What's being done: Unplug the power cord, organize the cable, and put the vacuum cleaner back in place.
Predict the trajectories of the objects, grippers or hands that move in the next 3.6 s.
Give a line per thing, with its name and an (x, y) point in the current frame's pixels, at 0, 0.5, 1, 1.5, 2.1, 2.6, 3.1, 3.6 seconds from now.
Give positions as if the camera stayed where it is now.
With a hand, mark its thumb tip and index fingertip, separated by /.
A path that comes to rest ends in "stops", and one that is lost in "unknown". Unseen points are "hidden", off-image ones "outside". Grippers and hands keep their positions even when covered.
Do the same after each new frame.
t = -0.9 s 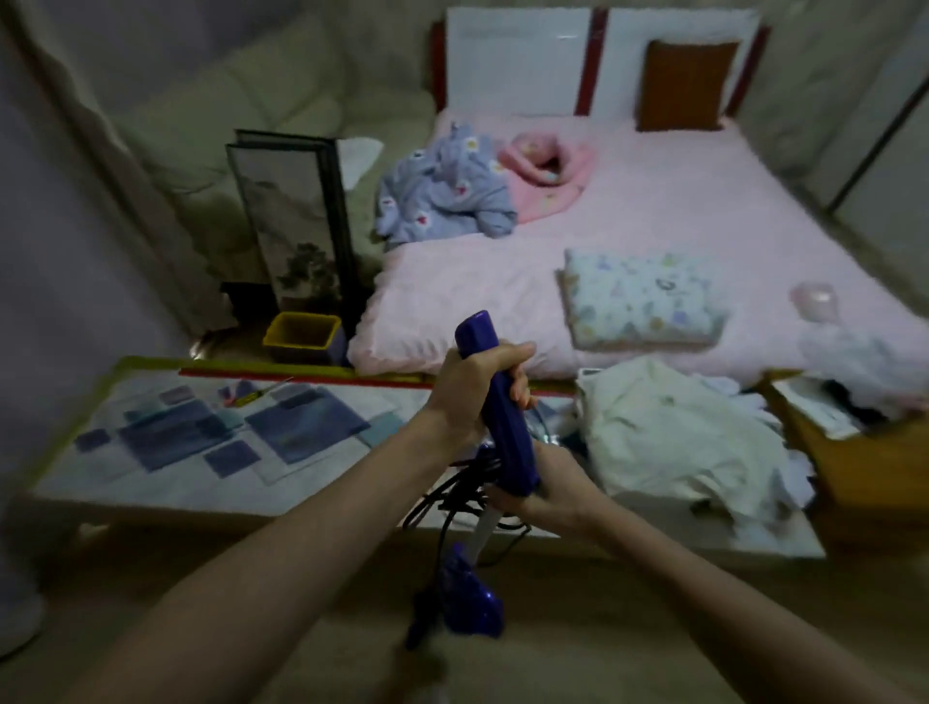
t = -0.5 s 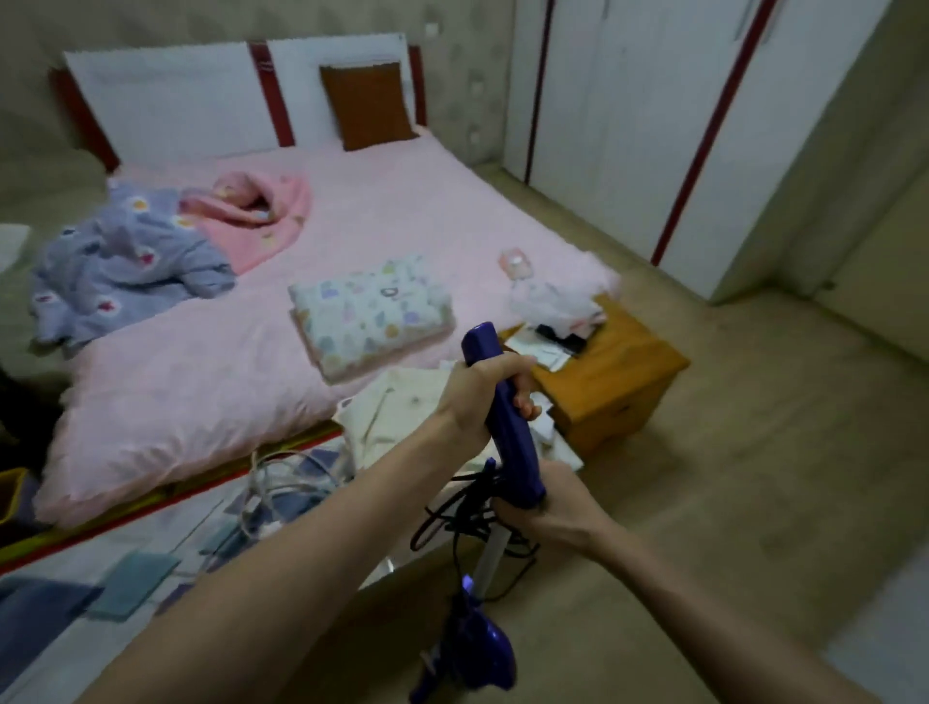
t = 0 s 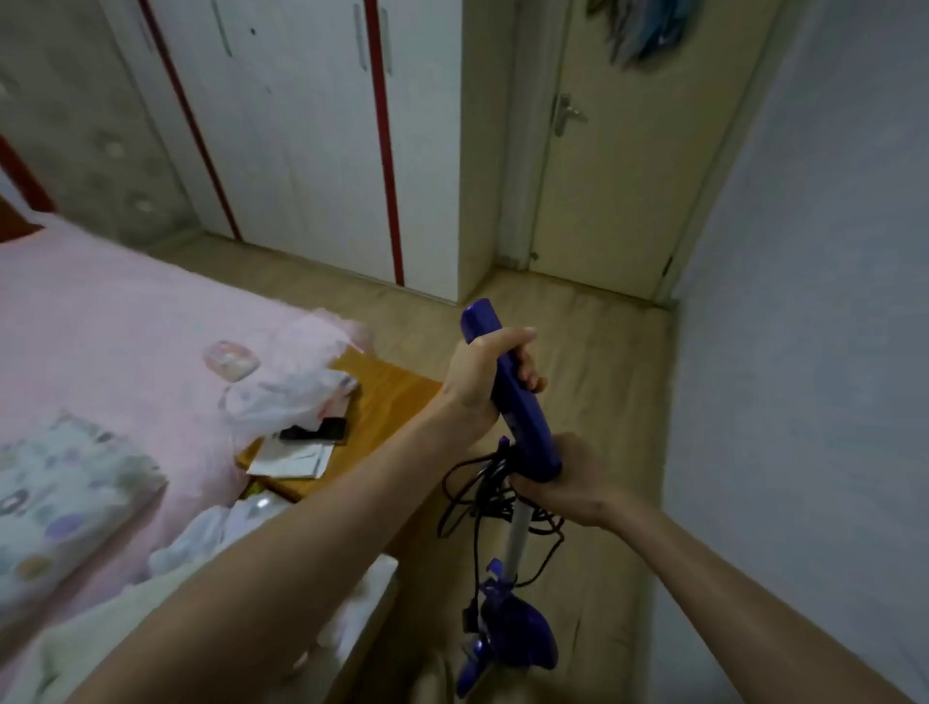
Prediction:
blue stick vacuum cleaner with black cord: (525, 501) (593, 282) (582, 186) (552, 139) (532, 119) (519, 123) (514, 130) (513, 133)
left hand: (536, 339)/(517, 355) (631, 169)/(614, 192) (585, 94)/(582, 123) (557, 90)/(556, 91) (536, 80)/(530, 79) (524, 90)/(521, 91) (518, 104)/(519, 104) (516, 104)/(515, 114)
right hand: (514, 481)/(531, 483) (585, 286)/(593, 281) (571, 190)/(575, 186) (544, 141)/(549, 137) (532, 111)/(530, 117) (518, 112)/(518, 119) (512, 130)/(512, 135) (510, 126)/(510, 134)

